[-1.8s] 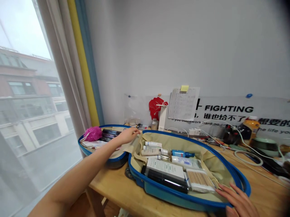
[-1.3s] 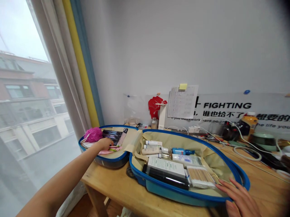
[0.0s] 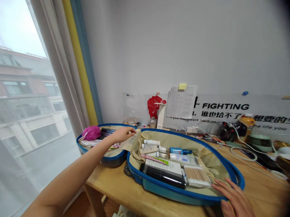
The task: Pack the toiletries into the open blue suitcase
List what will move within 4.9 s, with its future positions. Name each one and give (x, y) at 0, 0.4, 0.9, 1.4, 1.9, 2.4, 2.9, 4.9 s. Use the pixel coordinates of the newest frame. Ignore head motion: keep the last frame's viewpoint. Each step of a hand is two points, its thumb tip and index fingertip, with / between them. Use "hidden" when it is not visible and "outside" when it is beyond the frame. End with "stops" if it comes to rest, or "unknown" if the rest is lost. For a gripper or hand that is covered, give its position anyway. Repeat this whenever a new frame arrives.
round pink sponge: (104, 150) (104, 150) (104, 150) (104, 150) (104, 150) (104, 150) (104, 150) (108, 145)
slim pink and green sachet: hidden hidden (112, 145) (145, 140) (158, 159) (154, 154) stops
slim pink and green sachet: hidden hidden hidden hidden (111, 147) (111, 147) (113, 147) (153, 156)
left hand: (134, 134)/(135, 134) (107, 148)/(112, 146) (110, 148)/(112, 146) (142, 140)/(144, 136) (151, 161)/(155, 154) (125, 131)/(128, 131) (110, 148)/(113, 146) (106, 145)/(107, 145)

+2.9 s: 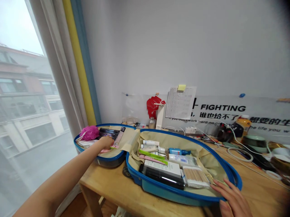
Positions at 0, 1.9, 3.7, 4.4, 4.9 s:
magenta bath pouf: (90, 133) (90, 133) (92, 132) (183, 142) (190, 155)
round pink sponge: (105, 151) (107, 146) (154, 169) stops
slim pink and green sachet: (112, 147) (147, 156) stops
left hand: (108, 149)/(111, 147) (105, 145)/(106, 145) (91, 133)/(90, 130) (173, 139)/(172, 138) (180, 149)/(181, 140)

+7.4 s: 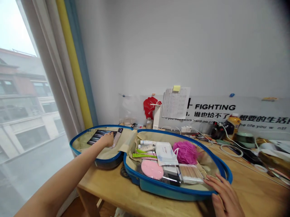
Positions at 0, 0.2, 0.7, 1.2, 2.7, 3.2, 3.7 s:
blue suitcase: (153, 164) (153, 164) (153, 164) (153, 164) (151, 164) (170, 167) (195, 174)
black and pink toothbrush pack: (102, 137) (104, 137) (112, 135) (143, 141) (152, 155) stops
left hand: (117, 141)/(117, 134) (107, 147)/(108, 141) (105, 140)/(108, 135) (131, 141)/(139, 141) (100, 163)/(104, 158) (120, 174)/(123, 169) (122, 174)/(125, 169)
right hand: (212, 193)/(205, 182) (212, 194)/(204, 181) (213, 194)/(204, 182) (211, 194)/(203, 182) (211, 196)/(214, 189) unknown

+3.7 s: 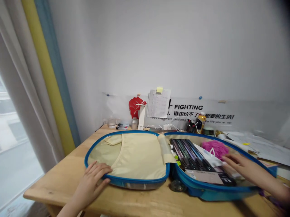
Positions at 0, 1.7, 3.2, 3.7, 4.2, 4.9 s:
black and pink toothbrush pack: (193, 159) (125, 147) stops
white flat packet: (209, 156) (209, 156) (203, 156) (175, 125) (106, 160) (114, 160)
left hand: (108, 177)/(111, 171) (104, 175)/(107, 164) (104, 175)/(106, 165) (104, 174)/(106, 164) (102, 177)/(103, 164) (101, 180)/(102, 165)
right hand: (221, 157)/(222, 160) (123, 138)/(123, 135) (190, 145)/(191, 142) (176, 128)/(175, 122) (110, 170)/(108, 158) (180, 132)/(180, 131)

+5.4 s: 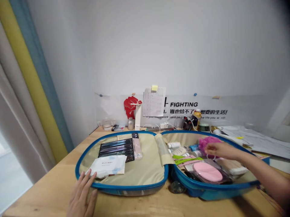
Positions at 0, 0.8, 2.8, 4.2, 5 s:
magenta bath pouf: (209, 145) (209, 145) (209, 145) (90, 147) (90, 147)
round pink sponge: (208, 171) hidden (123, 165) stops
slim pink and green sachet: (187, 160) (187, 160) (187, 160) (187, 160) (179, 161)
left hand: (93, 189)/(94, 173) (94, 189)/(95, 173) (94, 189)/(95, 173) (92, 187)/(96, 181) (88, 174)/(92, 171)

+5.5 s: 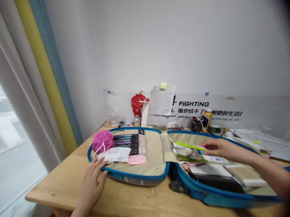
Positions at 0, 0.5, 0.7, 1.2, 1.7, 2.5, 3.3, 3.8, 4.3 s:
slim pink and green sachet: (193, 165) (193, 165) (193, 165) (193, 165) (192, 164) (154, 150) (142, 153) stops
slim pink and green sachet: (193, 159) (193, 159) (193, 159) (193, 159) (193, 159) (193, 159) (193, 159) (185, 159) (186, 161)
slim pink and green sachet: (191, 146) (139, 155) stops
right hand: (200, 152)/(197, 152) (144, 156)/(148, 154) (143, 158)/(145, 155) (191, 158)/(187, 156) (204, 168)/(199, 165) (160, 150)/(155, 149) (173, 141)/(175, 145) (191, 161)/(189, 160) (191, 161)/(190, 160)

